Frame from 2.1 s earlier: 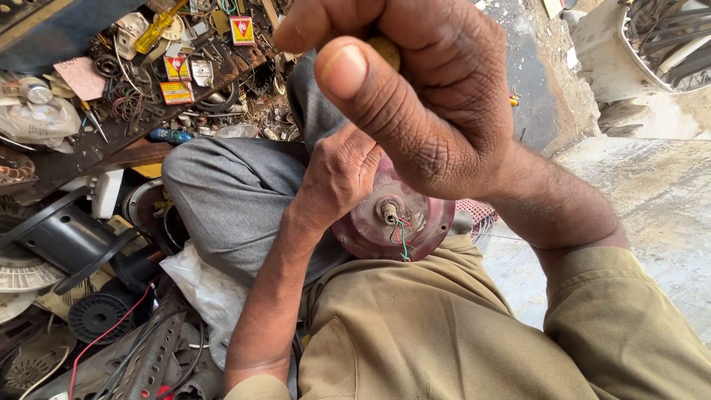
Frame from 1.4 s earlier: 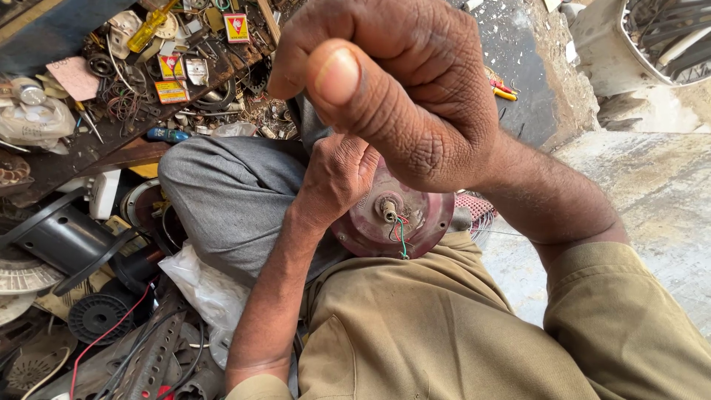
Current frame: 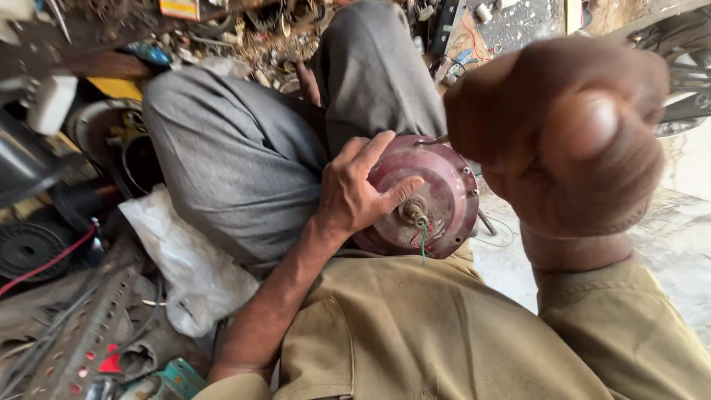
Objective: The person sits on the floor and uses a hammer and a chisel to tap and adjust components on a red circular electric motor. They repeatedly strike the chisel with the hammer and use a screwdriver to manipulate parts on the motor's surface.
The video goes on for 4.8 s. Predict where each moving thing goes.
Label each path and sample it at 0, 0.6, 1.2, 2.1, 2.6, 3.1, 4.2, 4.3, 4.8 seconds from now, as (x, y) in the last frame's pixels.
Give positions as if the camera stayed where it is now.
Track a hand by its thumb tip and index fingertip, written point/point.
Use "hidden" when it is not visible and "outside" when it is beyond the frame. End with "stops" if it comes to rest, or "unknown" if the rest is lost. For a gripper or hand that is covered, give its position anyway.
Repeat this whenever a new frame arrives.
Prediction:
long screwdriver with tan handle: (455, 138) (480, 109) (582, 33) outside outside hidden (456, 17) (452, 13) (444, 2)
grey metal pipe used as hammer: hidden hidden hidden hidden hidden hidden (179, 280) (163, 280) (210, 134)
small metal screw: (418, 142) (415, 137) hidden hidden hidden hidden (427, 126) stops
left hand: (419, 184)/(389, 132) (420, 173)/(389, 122) (415, 154)/(388, 114) (351, 116)/(338, 97) (240, 118)/(230, 101) (239, 249)/(228, 237) (219, 303)/(225, 308) (229, 312)/(231, 305) (272, 192)/(255, 158)
right hand: (593, 113)/(529, 160) (536, 93)/(493, 86) (437, 118)/(431, 117) (432, 107)/(429, 105) (425, 99)/(428, 98) (425, 100)/(430, 100) (412, 115)/(414, 113) stops

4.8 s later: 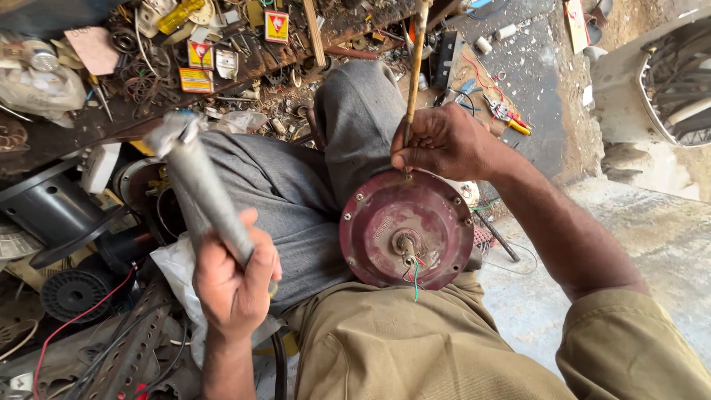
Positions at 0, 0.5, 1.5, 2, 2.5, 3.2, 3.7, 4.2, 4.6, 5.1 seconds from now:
long screwdriver with tan handle: (417, 64) (422, 64) (424, 26) (412, 37) (412, 39) (400, 23) (466, 23) (463, 41) (430, 106) (408, 121)
grey metal pipe used as hammer: (211, 200) (263, 150) outside (237, 68) (240, 66) (165, 135) (122, 175) (234, 291) hidden hidden
left hand: (266, 246)/(251, 217) (283, 209)/(243, 162) (171, 65)/outside (229, 142)/(210, 65) (229, 146)/(208, 73) outside (155, 221)/(145, 200) (251, 296)/(220, 282) (260, 276)/(241, 259) (409, 162)/(404, 139)
right hand: (395, 162)/(398, 158) (398, 165)/(400, 159) (399, 152)/(398, 147) (396, 157)/(395, 151) (398, 167)/(395, 161) (398, 167)/(392, 162) (415, 160)/(410, 158) (405, 167)/(401, 163) (405, 173)/(398, 166) (398, 164)/(394, 148)

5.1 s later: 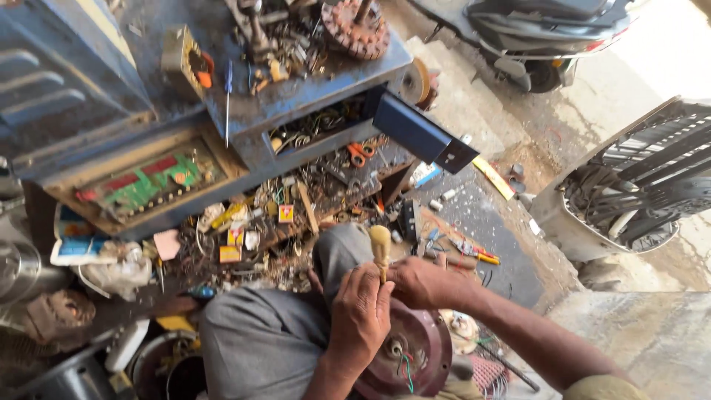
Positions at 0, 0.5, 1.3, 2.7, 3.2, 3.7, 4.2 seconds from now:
red circular fan motor: (400, 347) (403, 362) (402, 353) (404, 349) (409, 349) (410, 351) (405, 347)
long screwdriver with tan handle: (382, 261) (384, 308) hidden (415, 281) (412, 287) (391, 288) (425, 281)
left hand: (387, 288)/(379, 271) (394, 300)/(391, 282) (377, 289)/(379, 271) (405, 331)/(384, 292) (409, 334)/(377, 297) (411, 336)/(377, 300) (406, 327)/(377, 295)
right hand: (384, 296)/(378, 284) (400, 303)/(369, 300) (364, 273)/(376, 294) (437, 276)/(407, 280) (512, 260)/(465, 290) (458, 276)/(461, 308) (508, 255)/(459, 268)

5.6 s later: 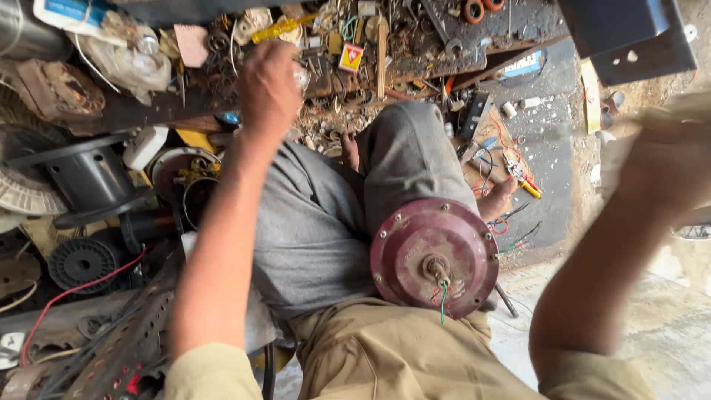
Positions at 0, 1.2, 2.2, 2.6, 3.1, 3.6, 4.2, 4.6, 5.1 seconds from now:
red circular fan motor: (434, 259) (434, 259) (434, 267) (439, 265) (436, 266) (431, 263) (430, 256) (411, 240) (415, 238)
long screwdriver with tan handle: (672, 114) hidden hidden hidden hidden (445, 16) stops
small yellow screwdriver: (281, 28) (423, 213) (441, 215) (444, 218) hidden hidden (393, 198) (359, 194) (361, 195)
small metal screw: (446, 207) (446, 207) (430, 214) (441, 216) hidden hidden hidden hidden hidden
left hand: (294, 59)/(301, 53) (403, 227)/(407, 206) (402, 233)/(397, 227) (428, 215)/(410, 212) (425, 207)/(416, 207) (442, 200)/(434, 195) (380, 200)/(368, 204) (361, 201)/(363, 206) (363, 200)/(364, 206)
right hand: outside/(681, 96) (447, 231)/(449, 192) (448, 242)/(455, 213) (462, 237)/(464, 211) (432, 224)/(433, 199) (438, 223)/(435, 204) (437, 213)/(429, 190) (409, 221)/(413, 196) (406, 221)/(410, 196)

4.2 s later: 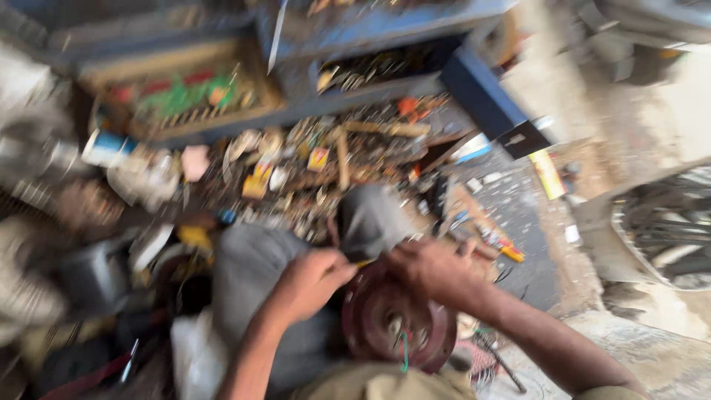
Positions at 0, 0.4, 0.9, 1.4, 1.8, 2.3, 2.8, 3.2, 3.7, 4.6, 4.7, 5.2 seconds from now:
small yellow screwdriver: (358, 266) (338, 269) (340, 270) stops
left hand: (349, 269)/(340, 275) (341, 277)/(344, 281) (343, 276)/(345, 282) (342, 276)/(346, 282) (342, 277)/(347, 282) (340, 278)/(347, 281) (342, 277)/(350, 281) (341, 278)/(349, 282) (342, 278)/(350, 282) (343, 281)/(351, 285) stops
right hand: (401, 276)/(391, 257) (375, 286)/(377, 263) (375, 287)/(377, 265) (391, 280)/(388, 267) (392, 276)/(389, 270) (388, 285)/(387, 273) (395, 279)/(398, 274) (388, 280)/(390, 272) (390, 271)/(390, 271) (406, 273)/(402, 263) stops

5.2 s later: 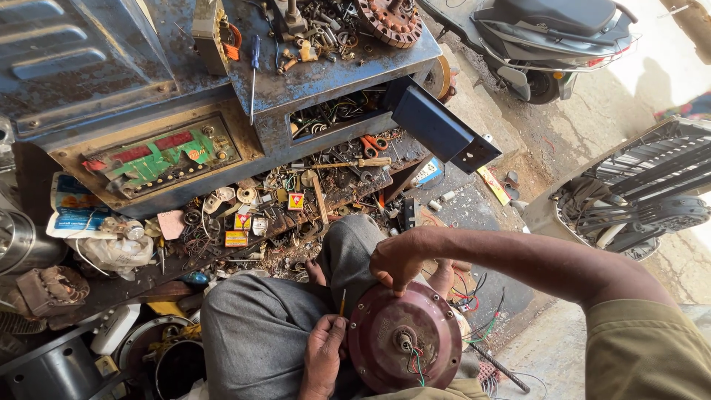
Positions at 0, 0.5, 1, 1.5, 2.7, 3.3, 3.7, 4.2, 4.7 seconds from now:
red circular fan motor: (404, 334) (405, 335) (406, 334) (406, 335) (408, 337) (410, 338) (414, 337) (420, 335) (430, 342)
small yellow screwdriver: (341, 308) (343, 308) (344, 308) (343, 308) (346, 309) (348, 311) (340, 327) (355, 345) (370, 285)
left hand: (341, 319)/(351, 323) (342, 319)/(351, 322) (343, 321)/(351, 323) (343, 320)/(351, 322) (345, 322)/(353, 324) (348, 323)/(354, 326) (347, 338)/(351, 346) (369, 344)/(356, 347) (382, 291)/(378, 293)
right hand: (401, 298)/(396, 286) (384, 284)/(399, 289) (385, 290)/(403, 294) (385, 292)/(390, 294) (383, 282)/(387, 278) unknown

